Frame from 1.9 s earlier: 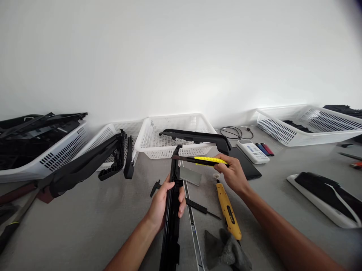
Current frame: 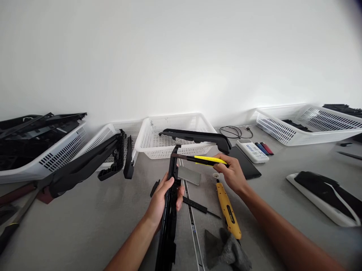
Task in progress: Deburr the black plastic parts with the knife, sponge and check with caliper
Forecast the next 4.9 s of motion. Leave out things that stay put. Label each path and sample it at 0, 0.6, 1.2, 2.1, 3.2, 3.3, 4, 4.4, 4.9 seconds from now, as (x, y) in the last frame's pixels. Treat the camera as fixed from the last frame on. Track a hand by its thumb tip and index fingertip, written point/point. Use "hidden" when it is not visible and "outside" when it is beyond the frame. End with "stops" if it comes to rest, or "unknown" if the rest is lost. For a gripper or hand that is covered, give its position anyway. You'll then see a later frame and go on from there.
long black plastic part: (170, 208) (170, 205) (168, 201) (167, 196) (168, 197) (168, 197) (168, 197) (171, 190) (171, 186)
yellow utility knife: (203, 160) (201, 164) (200, 164) (198, 173) (200, 168) (199, 169) (196, 172) (198, 166) (199, 167)
left hand: (176, 176)/(181, 169) (177, 176)/(181, 170) (170, 174)/(177, 178) (167, 170)/(176, 165) (167, 172)/(177, 167) (167, 172)/(176, 165) (164, 171)/(175, 165) (169, 172)/(180, 184) (167, 171)/(176, 182)
right hand: (214, 165)/(213, 167) (204, 170)/(195, 160) (203, 170)/(192, 160) (203, 179)/(188, 172) (197, 169)/(190, 164) (197, 170)/(190, 166) (195, 174)/(187, 169) (197, 168)/(191, 161) (197, 169)/(192, 163)

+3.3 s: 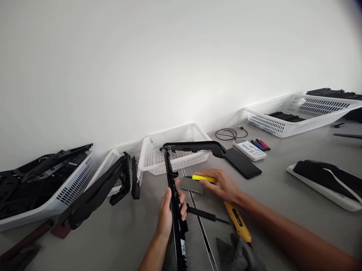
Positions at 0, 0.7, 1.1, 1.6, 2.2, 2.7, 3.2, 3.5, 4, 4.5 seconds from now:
long black plastic part: (176, 211) (176, 211) (177, 204) (177, 200) (175, 199) (174, 194) (176, 189) stops
left hand: (171, 187)/(180, 178) (168, 186)/(178, 178) (172, 186)/(185, 196) (171, 185)/(181, 195) (170, 185)/(180, 193) (171, 186)/(179, 190) (184, 197)/(181, 185) (183, 196)/(180, 183) (183, 196)/(181, 185) (183, 196)/(184, 192)
right hand: (199, 180)/(192, 176) (197, 184)/(191, 180) (198, 177)/(193, 172) (199, 178)/(194, 173) (199, 185)/(196, 189) (198, 179)/(200, 188) (200, 177)/(196, 174) (200, 182)/(195, 178) (202, 177)/(197, 179) (200, 178)/(196, 181)

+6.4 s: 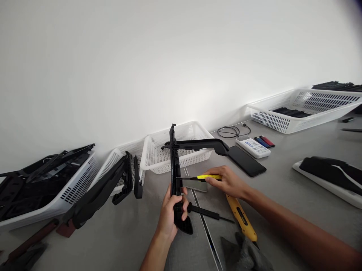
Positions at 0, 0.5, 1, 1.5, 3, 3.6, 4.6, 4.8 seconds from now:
long black plastic part: (175, 172) (169, 171) (170, 169) (170, 171) (166, 173) (166, 172) (171, 164) (170, 163)
yellow utility knife: (204, 178) (201, 177) (199, 180) (199, 188) (200, 186) (198, 185) (200, 181) (202, 180)
left hand: (183, 194)/(182, 187) (175, 189)/(180, 182) (175, 189)/(179, 186) (159, 185)/(176, 186) (158, 184)/(173, 184) (159, 184)/(173, 182) (181, 189)/(179, 177) (176, 186)/(172, 169)
right hand: (204, 178)/(202, 183) (200, 180)/(195, 174) (200, 179)/(195, 182) (199, 190)/(197, 193) (199, 189)/(195, 190) (199, 184)/(198, 189) (200, 181)/(200, 186) (203, 179)/(202, 184)

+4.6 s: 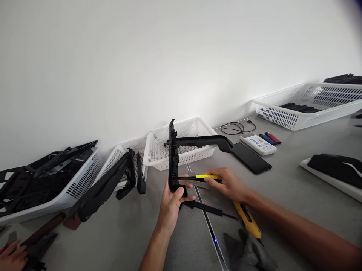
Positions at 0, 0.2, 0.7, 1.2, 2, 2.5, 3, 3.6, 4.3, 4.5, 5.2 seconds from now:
long black plastic part: (173, 160) (173, 159) (174, 158) (174, 158) (170, 158) (173, 157) (180, 156) (181, 157) (177, 163) (177, 168) (182, 175)
yellow utility knife: (203, 178) (205, 176) (205, 174) (204, 176) (204, 178) (205, 174) (203, 176) (206, 168) stops
left hand: (184, 185)/(182, 174) (179, 182)/(174, 166) (179, 183)/(172, 166) (184, 188)/(173, 166) (179, 184)/(174, 174) (189, 187)/(180, 177) (198, 194)/(190, 183) (200, 196)/(193, 186) (182, 183)/(183, 179) (184, 186)/(186, 188) (188, 186)/(192, 185)
right hand: (203, 177)/(203, 183) (206, 175)/(205, 181) (207, 174)/(207, 181) (206, 175)/(207, 181) (206, 176)/(210, 186) (206, 174)/(208, 182) (205, 175)/(208, 183) (208, 168)/(211, 176) stops

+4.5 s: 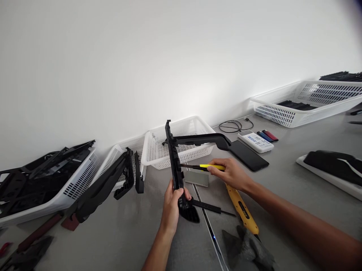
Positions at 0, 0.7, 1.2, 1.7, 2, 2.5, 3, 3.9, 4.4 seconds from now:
long black plastic part: (175, 167) (181, 174) (175, 183) (183, 191) (182, 191) (180, 200) (179, 203) (182, 203) (183, 212)
yellow utility knife: (205, 167) (204, 167) (202, 174) (204, 170) (206, 166) (202, 170) (207, 165) (206, 167) (203, 176)
left hand: (182, 185)/(185, 187) (187, 185)/(190, 184) (180, 183)/(181, 176) (186, 183)/(189, 188) (184, 182)/(189, 182) (181, 182)/(178, 171) (182, 185)/(178, 172) (179, 182)/(178, 168) (185, 184)/(185, 183)
right hand: (206, 168)/(207, 174) (207, 165)/(209, 173) (204, 173)/(204, 179) (205, 168)/(207, 175) (205, 168)/(203, 167) (205, 170)/(204, 176) (209, 164)/(207, 168) (209, 167)/(207, 171) (205, 177)/(208, 184)

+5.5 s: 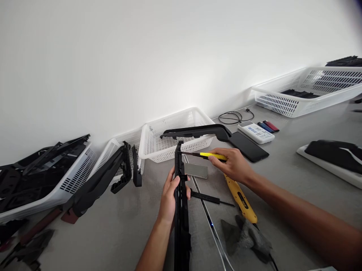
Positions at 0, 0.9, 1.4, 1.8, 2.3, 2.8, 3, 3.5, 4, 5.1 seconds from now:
long black plastic part: (181, 205) (180, 205) (180, 208) (181, 209) (181, 216) (182, 214) (182, 207) (178, 195) (191, 187) (193, 179)
yellow utility knife: (206, 155) (206, 158) (203, 165) (208, 152) (209, 151) (209, 154) (209, 150) (208, 150) (212, 145) (207, 144)
left hand: (180, 175)/(183, 168) (181, 176)/(177, 163) (178, 174)/(176, 161) (182, 177)/(180, 162) (181, 176)/(182, 166) (181, 176)/(182, 168) (181, 177)/(188, 173) (172, 174)/(193, 177) (191, 194)/(203, 201) (199, 193)/(201, 199)
right hand: (208, 156)/(206, 160) (205, 160)/(201, 158) (203, 166)/(199, 166) (209, 153)/(208, 157) (209, 155)/(207, 149) (208, 158)/(205, 151) (209, 154)/(207, 147) (206, 156)/(208, 149) (207, 152)/(209, 147) (205, 152)/(204, 146)

